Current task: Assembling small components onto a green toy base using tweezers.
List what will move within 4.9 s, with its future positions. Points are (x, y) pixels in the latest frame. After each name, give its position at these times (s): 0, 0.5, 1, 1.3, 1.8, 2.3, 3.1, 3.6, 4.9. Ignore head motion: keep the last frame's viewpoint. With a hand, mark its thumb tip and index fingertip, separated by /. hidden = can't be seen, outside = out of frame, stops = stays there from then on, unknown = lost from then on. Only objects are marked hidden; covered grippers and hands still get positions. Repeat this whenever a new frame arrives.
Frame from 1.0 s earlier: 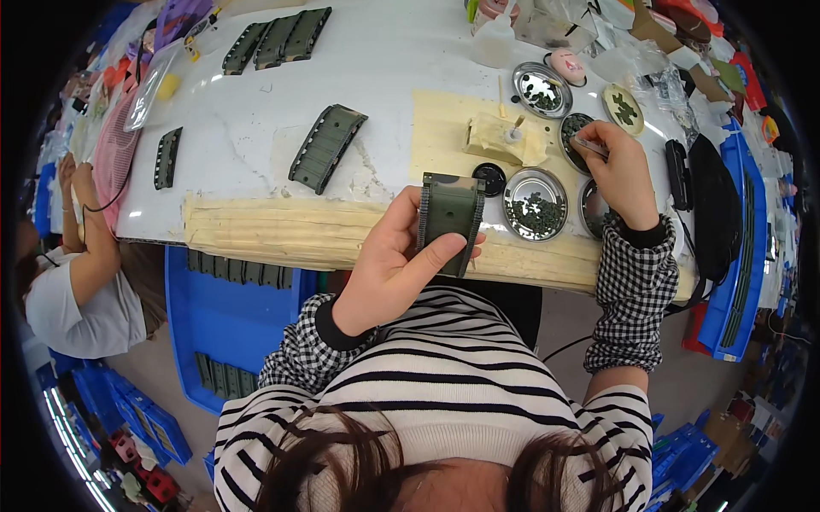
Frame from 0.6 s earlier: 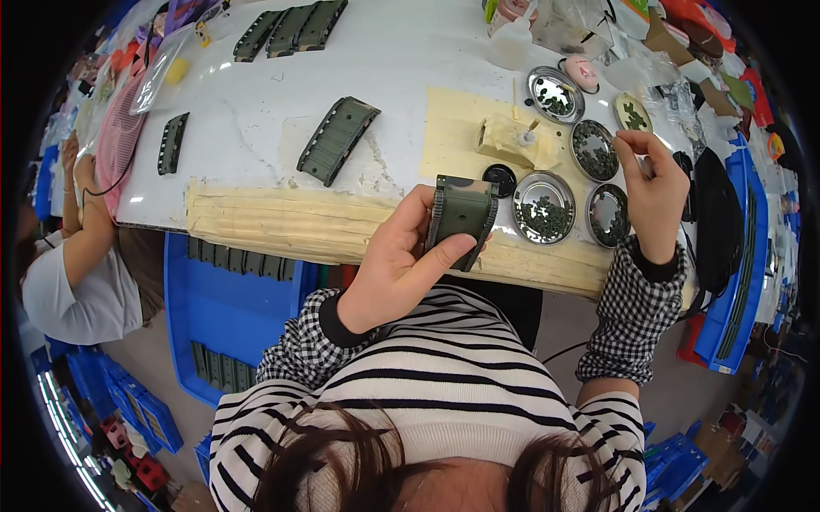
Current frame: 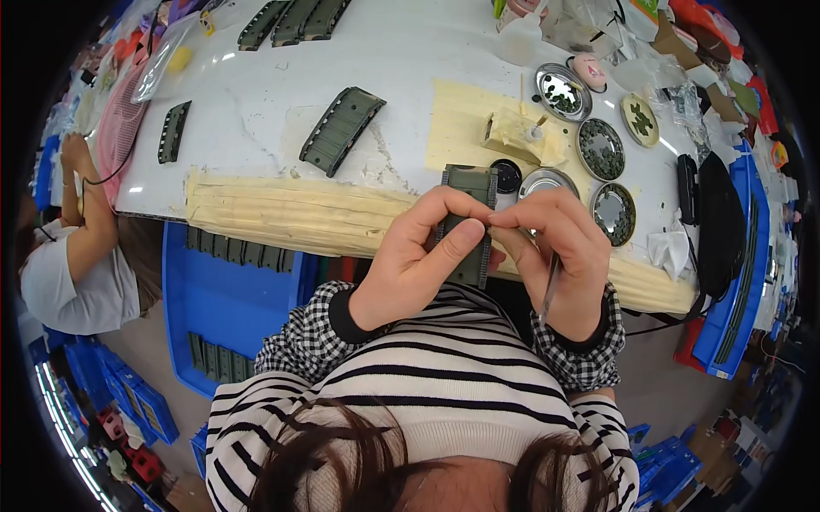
green camouflage toy tank base: (466, 220) (468, 229) (468, 236) (477, 240) (483, 244) (486, 241) (471, 230) (494, 244) (478, 243)
metal tweezers: (551, 282) (556, 293) (559, 286) (542, 282) (519, 307) (646, 277) (613, 213) (519, 302) (526, 298)
left hand: (474, 227)/(488, 223) (479, 234)/(487, 243) (480, 257)/(494, 229) (481, 268)/(459, 166) (481, 264)/(459, 167) (489, 258)/(483, 179) (479, 234)/(451, 148) (488, 224)/(505, 240) (473, 259)/(493, 183)
right hand: (498, 233)/(505, 214) (501, 243)/(507, 225) (527, 221)/(539, 206) (528, 215)/(536, 198) (536, 251)/(531, 211) (632, 226)/(636, 213) (614, 212)/(617, 203) (513, 256)/(521, 239) (514, 227)/(519, 208)

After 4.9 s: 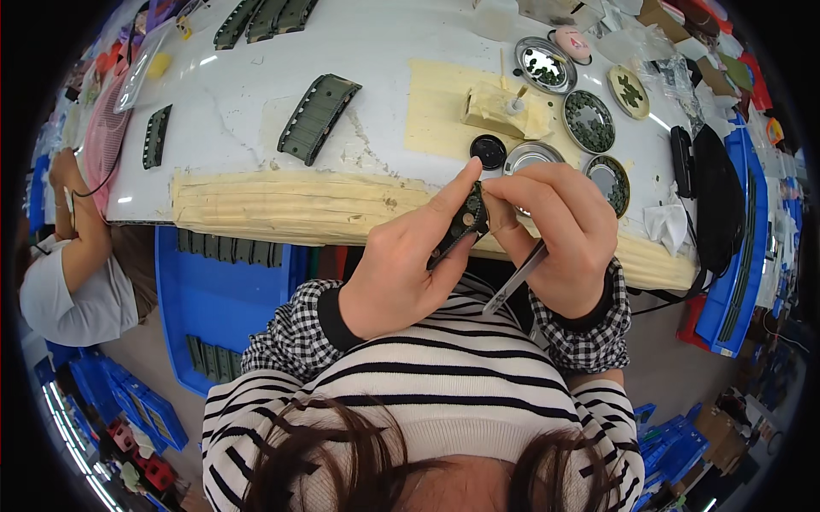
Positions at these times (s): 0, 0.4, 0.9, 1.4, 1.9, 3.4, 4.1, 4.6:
green camouflage toy tank base: (464, 223) (472, 224) (441, 210) (441, 225) (445, 230) (441, 207) (410, 185) (416, 190)
metal tweezers: (516, 278) (514, 290) (568, 143) (628, 222) (625, 209) (595, 217) (569, 165) (576, 222)
thin glue applicator stick: (519, 96) (519, 96) (519, 96) (540, 141) (530, 147) (507, 154) (519, 95) (519, 95)
left hand: (460, 241)/(475, 159) (459, 244)/(481, 167) (438, 190)/(453, 145) (418, 181)/(480, 161) (426, 188)/(481, 167) (453, 217)/(472, 155) (424, 203)/(416, 152) (434, 216)/(422, 164)
right hand: (500, 204)/(503, 182) (509, 220)/(496, 186) (546, 108)/(550, 88) (561, 139)/(553, 124) (555, 143)/(539, 128) (526, 143)/(522, 134) (544, 112)/(555, 85) (531, 159)/(540, 130)

